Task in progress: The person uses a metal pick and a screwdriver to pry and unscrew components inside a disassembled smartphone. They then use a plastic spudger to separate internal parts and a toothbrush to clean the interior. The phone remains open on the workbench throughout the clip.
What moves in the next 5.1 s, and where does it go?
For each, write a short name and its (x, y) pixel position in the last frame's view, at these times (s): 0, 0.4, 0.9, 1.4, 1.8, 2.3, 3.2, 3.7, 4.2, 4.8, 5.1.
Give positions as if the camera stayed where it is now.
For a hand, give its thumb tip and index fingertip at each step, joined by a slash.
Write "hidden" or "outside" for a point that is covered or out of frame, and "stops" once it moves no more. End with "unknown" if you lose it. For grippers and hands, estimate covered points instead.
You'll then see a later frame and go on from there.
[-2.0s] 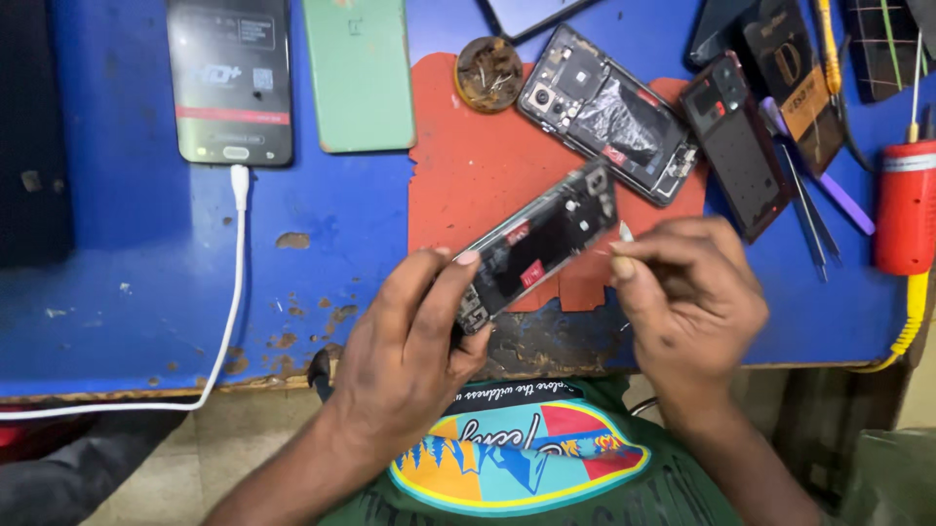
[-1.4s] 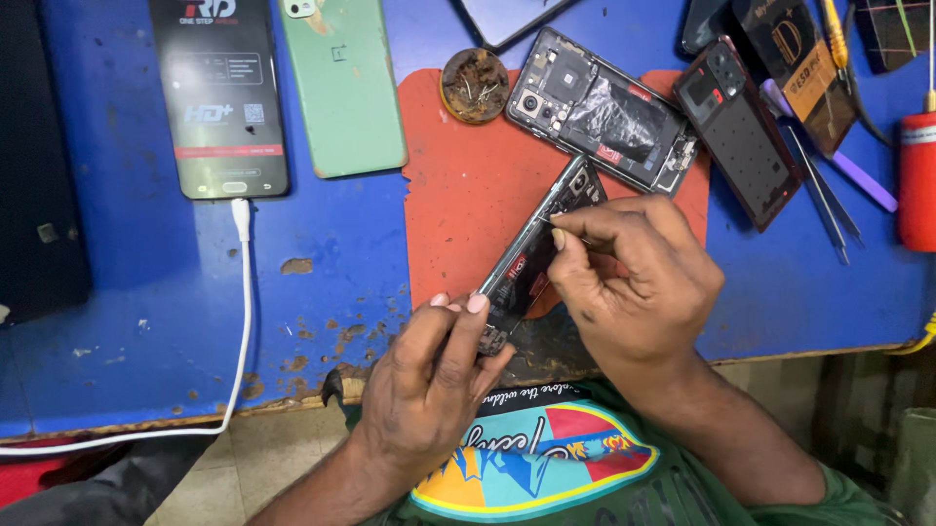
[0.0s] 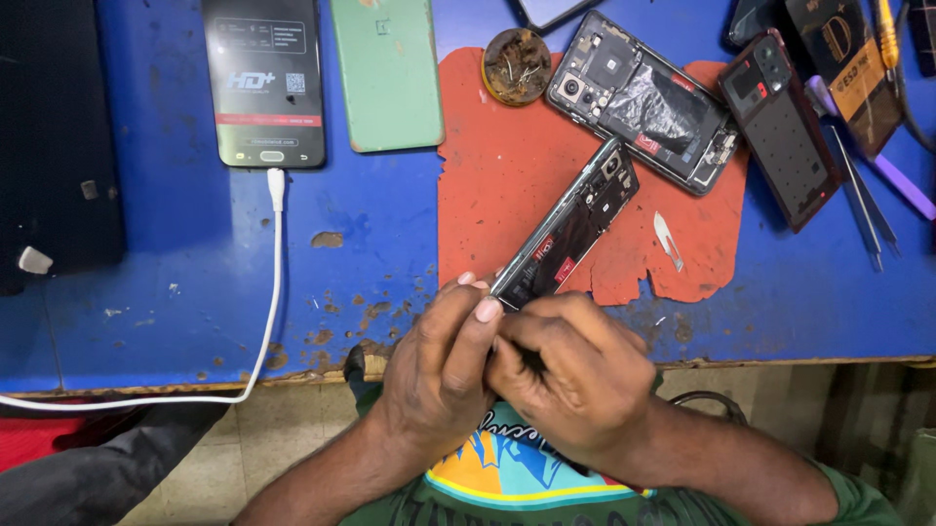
opened black smartphone with red battery tabs: (563, 234) (558, 235) (557, 234) (555, 232) (553, 230) (555, 224) (530, 268) (563, 319) (572, 281) (569, 254) (568, 254)
thin metal pick: (502, 305) (500, 305) (499, 304) (486, 292) (484, 289) hidden hidden (623, 301) (604, 234) (560, 228) (539, 226)
left hand: (499, 330)/(487, 310) (496, 326)/(485, 305) (493, 324)/(481, 303) (513, 331)/(472, 300) (513, 331)/(469, 299) (489, 327)/(475, 297) (547, 356)/(481, 282) (487, 329)/(446, 247) (498, 326)/(465, 182) (493, 313)/(438, 165) (488, 311)/(473, 208)
right hand: (490, 330)/(509, 322) (488, 328)/(501, 311) (480, 349)/(491, 311) (485, 310)/(503, 296) (489, 301)/(504, 289) (484, 332)/(497, 309) (627, 247)/(612, 234) (625, 278)/(623, 277) (612, 244)/(615, 225) (514, 224)/(511, 210) (513, 218)/(513, 208)

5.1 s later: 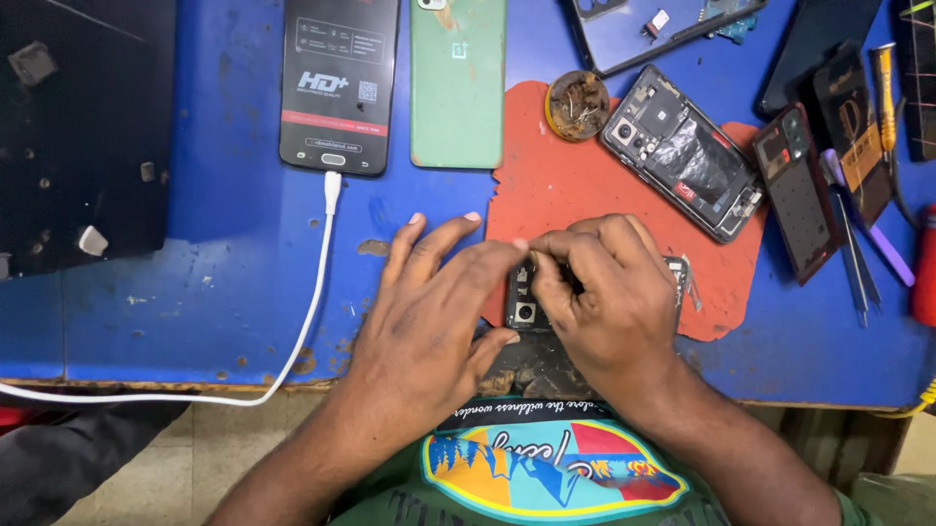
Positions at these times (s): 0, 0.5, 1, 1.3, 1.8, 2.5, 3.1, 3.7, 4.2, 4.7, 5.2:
opened black smartphone with red battery tabs: (595, 292) (586, 288) (586, 288) (593, 294) (596, 298) (594, 283) (592, 283) (592, 284) (588, 283) (586, 286) (576, 290)
thin metal pick: (564, 263) (533, 256) (565, 254) (584, 253) (581, 263) hidden hidden hidden hidden hidden hidden
left hand: (509, 338)/(513, 243) (509, 338)/(516, 280) (508, 337)/(515, 283) (513, 344)/(511, 293) (529, 353)/(525, 270) (526, 353)/(517, 309) (523, 352)/(515, 309) (522, 352)/(510, 320) (516, 351)/(494, 288) (508, 340)/(490, 281) (498, 335)/(486, 261)
right hand: (539, 254)/(544, 245) (542, 248)/(555, 248) (541, 249)/(559, 252) (600, 252)/(605, 240) (595, 269)/(601, 250) (525, 272)/(534, 260) (526, 273)/(540, 266) (528, 270)/(544, 265) (522, 276)/(529, 267) (523, 301)/(526, 285) (511, 323)/(512, 308)

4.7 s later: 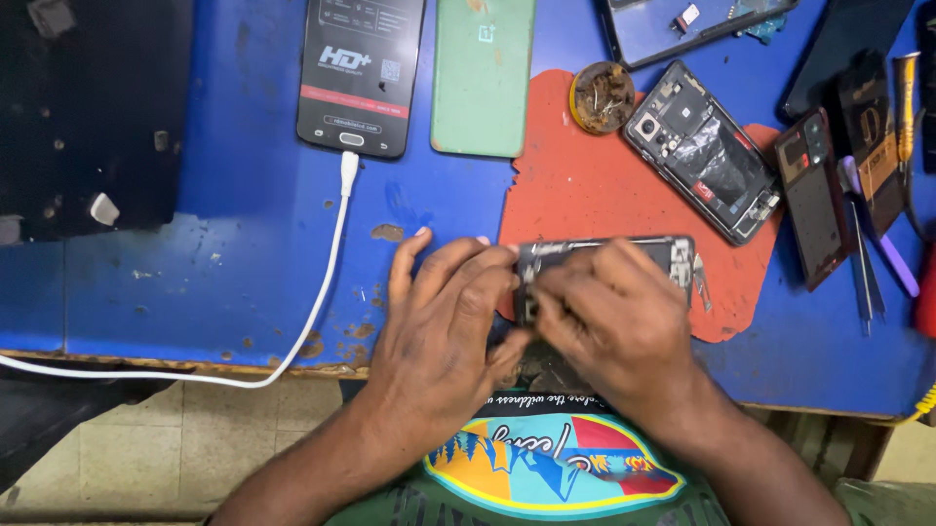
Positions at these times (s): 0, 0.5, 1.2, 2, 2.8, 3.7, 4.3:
opened black smartphone with red battery tabs: (604, 279) (594, 283) (587, 289) (583, 292) (588, 297) (600, 277) (593, 270)
purple toothbrush: (879, 231) (879, 231) (879, 231) (879, 231) (879, 231) (751, 294) (665, 337)
left hand: (520, 331)/(511, 270) (510, 326)/(509, 250) (506, 328)/(507, 235) (491, 321)/(502, 226) (497, 321)/(520, 229) (511, 323)/(528, 223) (503, 321)/(527, 216)
right hand: (538, 292)/(544, 276) (525, 314)/(529, 298) (523, 331)/(522, 307) (575, 355)/(550, 323) (605, 359)/(595, 330) (872, 255)/(889, 236) (705, 349)/(725, 336)

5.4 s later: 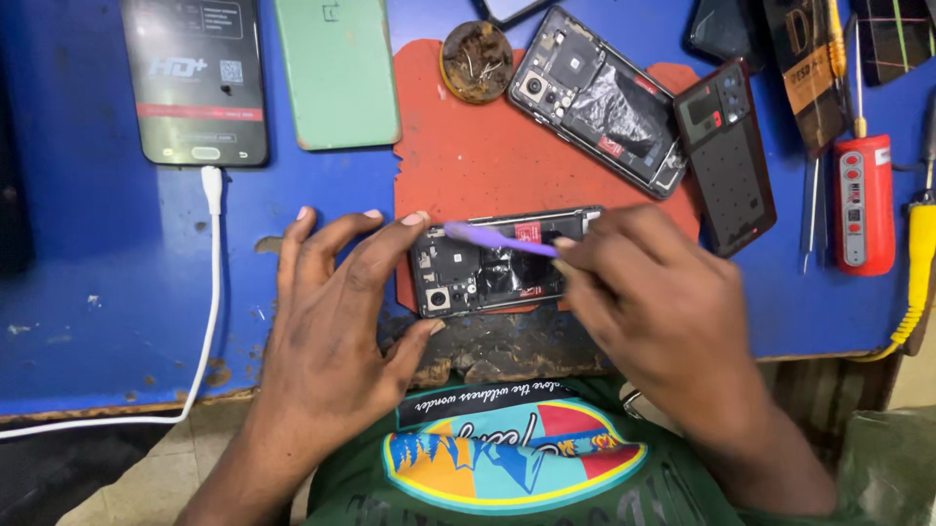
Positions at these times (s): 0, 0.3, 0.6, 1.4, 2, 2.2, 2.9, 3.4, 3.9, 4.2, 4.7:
purple toothbrush: (526, 244) (670, 215) (586, 208) (678, 266) (630, 310) (575, 312) (473, 233) (485, 222) (575, 278) (484, 323) (609, 318)
left hand: (430, 324)/(411, 218) (431, 322)/(413, 211) (430, 320)/(411, 206) (437, 325)/(421, 208) (439, 323)/(426, 205) (423, 322)/(427, 205) (418, 335)/(394, 198) (429, 318)/(390, 190) (419, 320)/(400, 192) (383, 341)/(393, 185) (427, 328)/(404, 193)
right hand: (592, 274)/(604, 264) (673, 239)/(694, 231) (623, 247)/(640, 234) (692, 297)/(707, 291) (658, 320)/(679, 321) (600, 316)/(613, 314) (520, 255)/(530, 243) (539, 252)/(551, 233) (618, 296)/(644, 296) (536, 335)/(538, 314) (644, 322)/(661, 314)

